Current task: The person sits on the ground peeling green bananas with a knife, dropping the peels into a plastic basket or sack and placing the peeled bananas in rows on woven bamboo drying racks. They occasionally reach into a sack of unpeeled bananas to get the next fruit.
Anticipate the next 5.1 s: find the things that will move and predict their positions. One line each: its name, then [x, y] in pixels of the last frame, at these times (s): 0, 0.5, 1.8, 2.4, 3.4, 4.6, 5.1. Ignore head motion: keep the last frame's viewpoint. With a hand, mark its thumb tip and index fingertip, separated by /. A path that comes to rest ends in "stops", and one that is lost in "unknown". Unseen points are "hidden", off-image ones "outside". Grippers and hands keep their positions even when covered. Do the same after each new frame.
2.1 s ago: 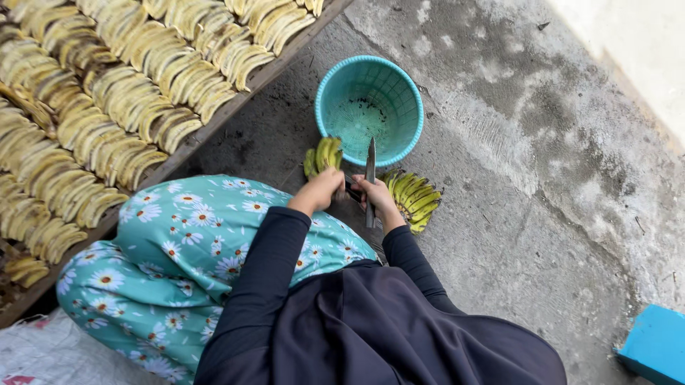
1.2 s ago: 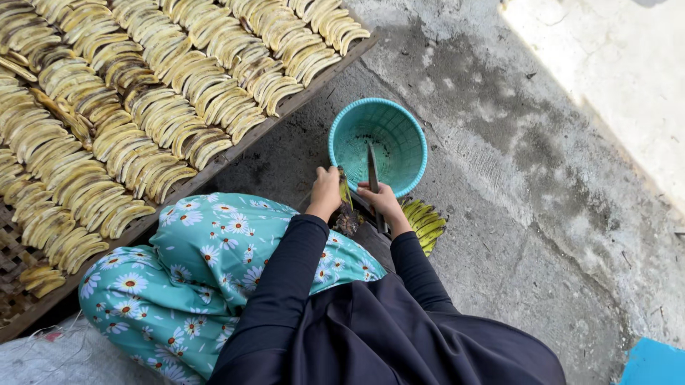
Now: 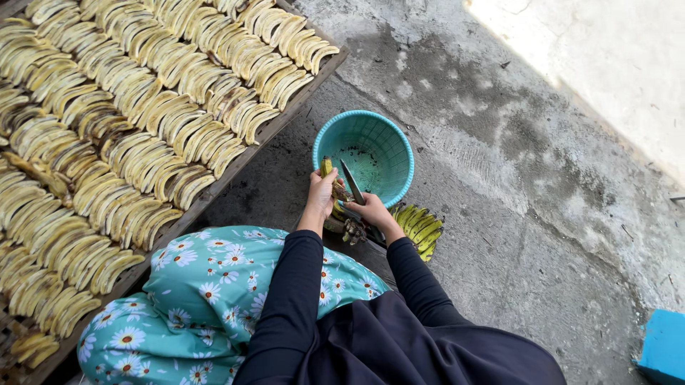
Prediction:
kitchen knife: [356, 194] [355, 168] [381, 174] [322, 185] hidden [353, 151] [387, 133]
single banana: [329, 175] [354, 166] [308, 141] [308, 155] [338, 149] [333, 159] [346, 171]
left hand: [335, 162]/[331, 160] [354, 170]/[353, 156] [302, 146]/[289, 134] [291, 146]/[305, 142] [344, 149]/[341, 137] [329, 145]/[348, 149] [348, 162]/[343, 140]
right hand: [344, 189]/[345, 193] [363, 180]/[373, 155] [388, 153]/[375, 161] [332, 193]/[320, 167] [344, 136]/[345, 136] [345, 162]/[344, 156] [367, 138]/[371, 140]

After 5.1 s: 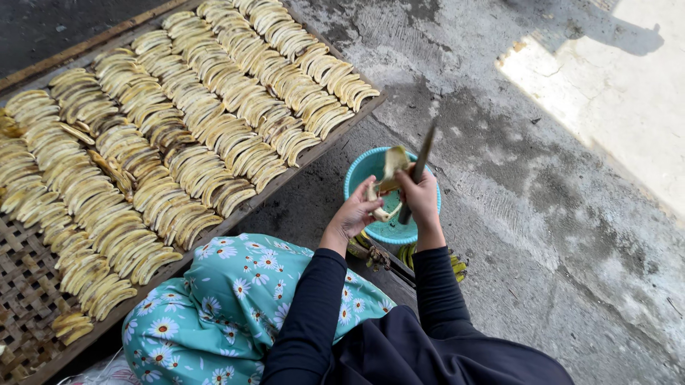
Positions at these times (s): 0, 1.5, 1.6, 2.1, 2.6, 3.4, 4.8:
kitchen knife: [417, 171] [418, 221] [410, 208] [348, 201] [328, 204] hidden [390, 230]
single banana: [376, 202] [326, 188] [326, 187] [301, 181] [296, 179] [317, 180] hidden
green banana peel: [394, 166] [386, 195] stops
left hand: [379, 194]/[376, 174] [300, 164]/[309, 154] [300, 165]/[308, 155] [271, 165]/[279, 153] [266, 166]/[272, 150] [295, 159]/[304, 155] [93, 216]/[68, 218]
right hand: [398, 174]/[402, 176] [409, 222]/[419, 222] [398, 216]/[404, 217] [356, 203]/[343, 184] [336, 211]/[323, 192] [331, 195]/[322, 175] [376, 226]/[388, 224]

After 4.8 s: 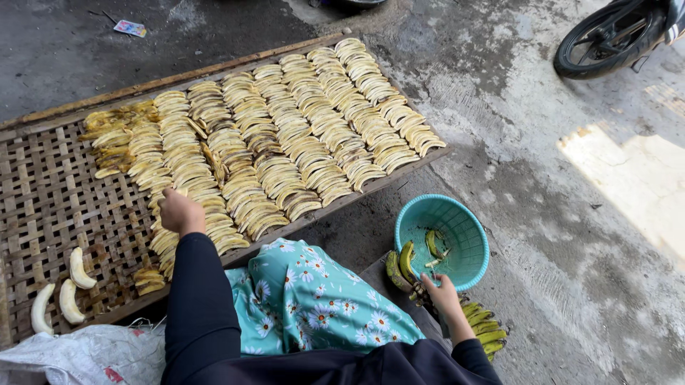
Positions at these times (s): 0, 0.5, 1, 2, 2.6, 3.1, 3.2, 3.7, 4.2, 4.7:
kitchen knife: [433, 278] hidden hidden [424, 262] [432, 282] [438, 277] [437, 279] [441, 284] [438, 288] [485, 245]
small bunch of green bananas: [404, 273] [404, 273] [404, 273] [404, 273] [404, 273] [398, 268] [394, 268] [396, 274] [406, 291] [406, 291]
single banana: hidden hidden hidden hidden hidden [412, 250] [417, 254] [438, 275] [446, 228] [453, 202]
left hand: [189, 199]/[171, 196] [189, 208]/[171, 197] [240, 160]/[225, 149] [427, 225]/[429, 210] [412, 260]/[411, 226] [427, 276]/[406, 240] [428, 278]/[413, 242] [429, 286]/[433, 261] [448, 230]/[454, 232] [449, 205]/[453, 189]
right hand: [420, 270]/[432, 272] [412, 278]/[421, 276] [397, 275]/[411, 271] [409, 274]/[427, 265] [411, 280]/[422, 281] [411, 285]/[418, 285] [410, 286]/[416, 286] [414, 284]/[419, 281] [424, 293]/[430, 292] [488, 242]/[498, 221]

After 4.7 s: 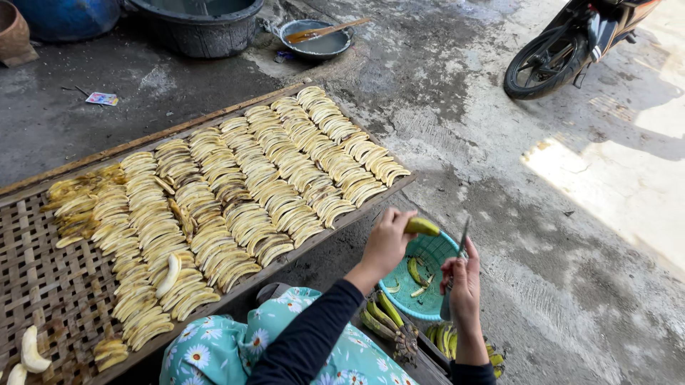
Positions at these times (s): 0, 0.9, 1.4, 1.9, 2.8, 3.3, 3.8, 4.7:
kitchen knife: [457, 265] [421, 229] [407, 226] [428, 239] [418, 227] [422, 221] [415, 221] [436, 222]
single banana: [418, 227] [410, 223] [411, 219] [414, 230] [368, 203] [378, 204] [394, 206] [407, 222]
left hand: [415, 230]/[416, 215] [407, 225]/[408, 209] [403, 227]/[405, 209] [411, 234]/[418, 221] [377, 206]/[356, 191] [381, 205]/[385, 205] [401, 214]/[400, 214] [404, 216]/[412, 215]
right hand: [458, 262]/[465, 240] [418, 244]/[437, 220] [405, 239]/[423, 215] [440, 228]/[419, 237] [400, 227]/[406, 215] [409, 223]/[407, 217] [409, 220]/[411, 216] [420, 222]/[417, 218]

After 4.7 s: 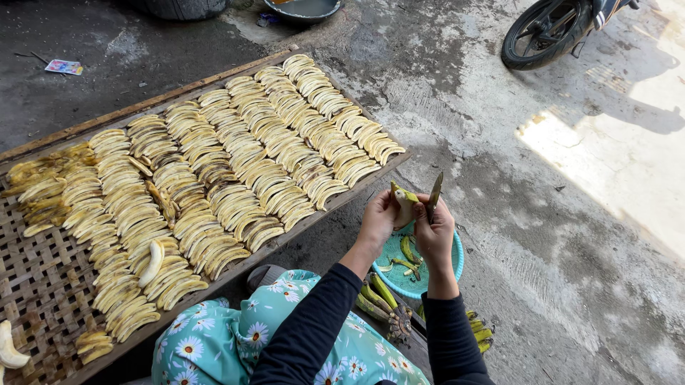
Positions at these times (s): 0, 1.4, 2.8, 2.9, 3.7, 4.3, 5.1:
kitchen knife: [432, 203] [424, 229] [426, 227] [429, 226] [423, 241] [407, 232] [343, 222]
single banana: [401, 203] [399, 199] [393, 222] [391, 224] [362, 197] [333, 189] [312, 190]
left hand: [398, 197]/[407, 196] [400, 192]/[409, 190] [401, 198]/[409, 206] [400, 199]/[408, 207] [354, 172]/[363, 168] [311, 166]/[323, 156] [286, 167]/[302, 158]
right hand: [415, 204]/[413, 199] [420, 219]/[408, 212] [406, 222]/[402, 218] [405, 222]/[404, 217] [421, 255]/[431, 241] [413, 223]/[403, 206] [353, 237]/[343, 209]

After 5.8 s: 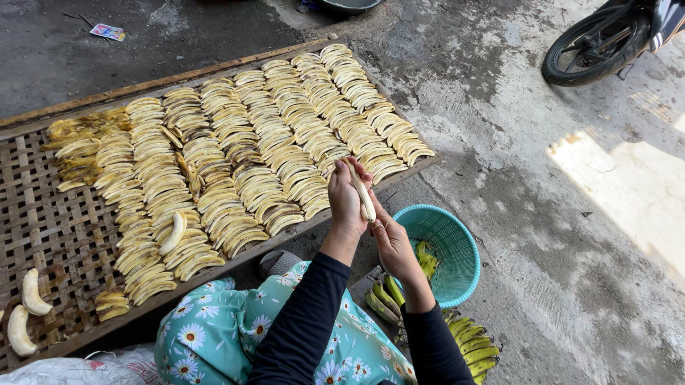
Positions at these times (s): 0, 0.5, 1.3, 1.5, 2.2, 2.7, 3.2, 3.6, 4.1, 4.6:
kitchen knife: hidden hidden [405, 213] [437, 253] [426, 313] [403, 328] [432, 255] [433, 257] [417, 239] [408, 239]
small bunch of green bananas: [387, 303] [387, 303] [387, 303] [387, 303] [387, 303] [394, 298] [407, 283] [409, 271] [400, 270] [394, 267]
single banana: [361, 191] [366, 198] [219, 190] [211, 202] [185, 248] stops
left hand: [338, 162]/[353, 163] [348, 172]/[364, 170] [237, 196]/[219, 189] [183, 215]/[171, 207] [363, 239]/[365, 231] [383, 308]/[404, 290] [404, 305]/[402, 291] [416, 287]/[416, 279] [411, 276]/[407, 274] [403, 281]/[389, 279]
right hand: [372, 221]/[369, 195] [365, 213]/[366, 187] [404, 223]/[414, 199] [434, 261]/[445, 240] [416, 318]/[418, 309] [415, 339]/[405, 318] [419, 272]/[417, 266] [416, 256]/[418, 261] [407, 252]/[414, 248] [398, 247]/[408, 244]

